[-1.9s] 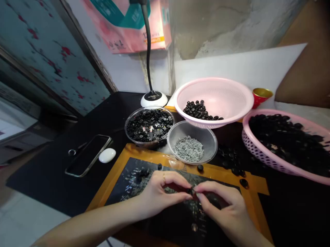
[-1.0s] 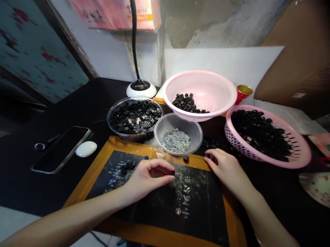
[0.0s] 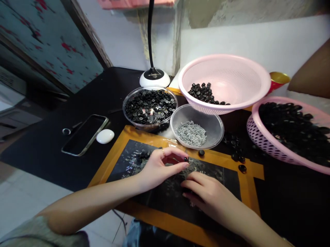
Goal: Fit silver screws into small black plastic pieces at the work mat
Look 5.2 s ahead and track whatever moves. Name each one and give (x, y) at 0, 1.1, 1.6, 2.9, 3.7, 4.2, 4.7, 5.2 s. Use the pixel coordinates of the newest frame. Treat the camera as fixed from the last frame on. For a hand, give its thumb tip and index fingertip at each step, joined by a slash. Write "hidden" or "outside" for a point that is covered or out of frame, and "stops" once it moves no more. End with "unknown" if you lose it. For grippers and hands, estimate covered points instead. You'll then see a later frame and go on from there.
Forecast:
small black plastic disc: (187, 160) (193, 177) (193, 178) (193, 176) (196, 180) (192, 187) (192, 173) hidden
round black plastic cap: hidden (198, 179) (197, 179) (196, 176) (198, 182) (194, 187) (193, 173) (189, 179)
left hand: (188, 165)/(187, 158) (191, 182)/(196, 176) (190, 183)/(196, 177) (189, 178)/(195, 178) (197, 195)/(207, 176) (202, 206)/(211, 169) (193, 190)/(199, 166) (165, 150)/(169, 148)
right hand: (188, 193)/(181, 191) (193, 192)/(197, 177) (193, 190)/(199, 177) (195, 181)/(195, 174) (196, 188)/(191, 179) (189, 193)/(191, 188) (191, 176)/(189, 171) (189, 180)/(187, 179)

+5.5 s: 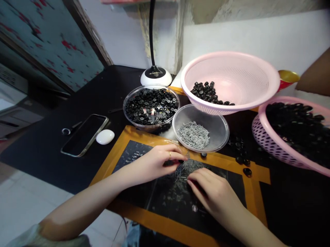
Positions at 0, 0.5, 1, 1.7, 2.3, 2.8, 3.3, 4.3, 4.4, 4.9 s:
small black plastic disc: (181, 161) (189, 175) (191, 171) (194, 183) (194, 178) (193, 172) (192, 174) (193, 176) (193, 176) (194, 180)
round black plastic cap: hidden hidden hidden hidden (240, 159) (225, 161) (200, 177) (198, 178) (198, 178) (196, 181)
silver screw: hidden (192, 178) (196, 175) (194, 184) hidden hidden hidden hidden hidden hidden
left hand: (180, 165)/(190, 161) (188, 180)/(194, 175) (188, 177)/(191, 170) (191, 187)/(195, 184) (192, 183)/(195, 178) (190, 178)/(194, 171) (190, 182)/(192, 175) (191, 181)/(192, 180) (191, 181)/(190, 180) (190, 187)/(188, 188)
right hand: (193, 181)/(187, 182) (197, 182)/(194, 181) (205, 175)/(204, 174) (192, 186)/(200, 189) (241, 161)/(239, 158) (225, 166)/(223, 160) (202, 184)/(202, 174) (199, 186)/(199, 175) (198, 185)/(200, 175) (196, 184)/(195, 176)

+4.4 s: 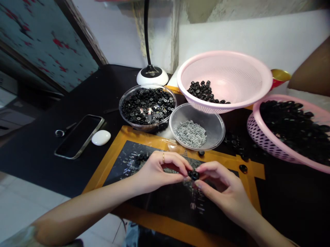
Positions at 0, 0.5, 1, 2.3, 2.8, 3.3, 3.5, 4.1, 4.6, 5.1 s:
small black plastic disc: (190, 174) (191, 178) (190, 183) hidden hidden hidden hidden hidden hidden hidden
round black plastic cap: (195, 176) (193, 179) (193, 184) (205, 154) stops
small black plastic disc: hidden hidden hidden (150, 154) (178, 165) (185, 168) (187, 170) (189, 177) (188, 170) (188, 170)
left hand: (188, 180)/(187, 179) (188, 185)/(186, 186) (189, 190)/(187, 193) (152, 157)/(152, 155) (177, 169)/(182, 165) (184, 175)/(188, 166) (186, 177)/(189, 168) (188, 183)/(190, 176) (188, 177)/(187, 170) (188, 176)/(187, 169)
right hand: (196, 183)/(197, 173) (194, 182)/(192, 174) (190, 188)/(186, 184) (202, 166)/(200, 157) (192, 181)/(189, 185) (200, 172)/(197, 169) (199, 174)/(198, 173) (195, 180)/(194, 181) (229, 148)/(226, 141) (224, 146)/(224, 147)

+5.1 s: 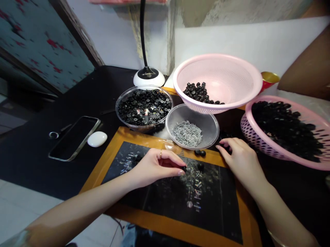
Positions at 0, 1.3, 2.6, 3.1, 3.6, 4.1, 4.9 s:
small black plastic disc: (184, 169) (184, 173) (185, 175) (186, 175) (185, 178) (185, 183) (185, 186)
round black plastic cap: (220, 146) (189, 174) (189, 175) (189, 176) (188, 180) (187, 183) (187, 186)
left hand: (184, 175)/(183, 168) (184, 179)/(185, 171) (183, 178)/(187, 176) (184, 178)/(184, 177) (182, 181)/(182, 185) (181, 186)/(186, 189) (181, 189)/(184, 192)
right hand: (219, 146)/(219, 146) (191, 182)/(190, 171) (190, 182)/(188, 173) (188, 184)/(190, 174) (188, 183)/(181, 176) (187, 187)/(181, 182) (186, 191)/(179, 185)

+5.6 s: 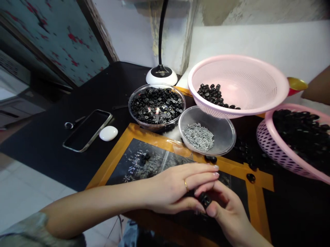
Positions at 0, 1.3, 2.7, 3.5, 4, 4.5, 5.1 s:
round black plastic cap: (206, 200) (221, 160) hidden hidden hidden hidden hidden
small black plastic disc: hidden (151, 155) (192, 181) (194, 171) (194, 173) (196, 177) (195, 177)
round black plastic cap: hidden hidden hidden (239, 154) (220, 168) (202, 179) (201, 179)
left hand: (207, 215)/(221, 177) (149, 157)/(150, 153) (193, 187)/(193, 180) (194, 178)/(195, 170) (194, 181)/(197, 172) (195, 184)/(199, 176) (196, 184)/(198, 178)
right hand: (206, 208)/(198, 197) (221, 162)/(221, 153) (200, 185)/(193, 185) (239, 156)/(237, 153) (222, 173)/(221, 167) (204, 186)/(205, 175) (201, 187)/(201, 176)

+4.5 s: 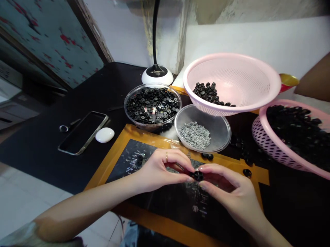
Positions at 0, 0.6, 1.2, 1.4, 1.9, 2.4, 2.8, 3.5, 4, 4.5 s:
small black plastic disc: (192, 175) (192, 175) (194, 176) (195, 182) (194, 191) (195, 192) (196, 194) hidden hidden hidden
round black plastic cap: (199, 176) (197, 177) (197, 178) (198, 185) (197, 193) (198, 194) (199, 195) (218, 156) (224, 156) (224, 156)
small black plastic disc: hidden hidden hidden hidden hidden hidden hidden (141, 157) (155, 154) (186, 179)
left hand: (192, 182)/(195, 174) (193, 181)/(195, 176) (193, 180)/(192, 180) (192, 184)/(193, 187) (193, 192)/(189, 195) (206, 211)/(217, 173) (206, 212)/(220, 175) (141, 161)/(141, 156) (155, 158)/(159, 158) (185, 185)/(194, 182)
right hand: (201, 184)/(202, 172) (198, 184)/(198, 173) (197, 183)/(198, 174) (197, 186)/(189, 177) (195, 196)/(189, 189) (198, 197)/(188, 191) (198, 199)/(193, 195) (218, 158)/(217, 149) (198, 172)/(193, 174) (194, 185)/(191, 188)

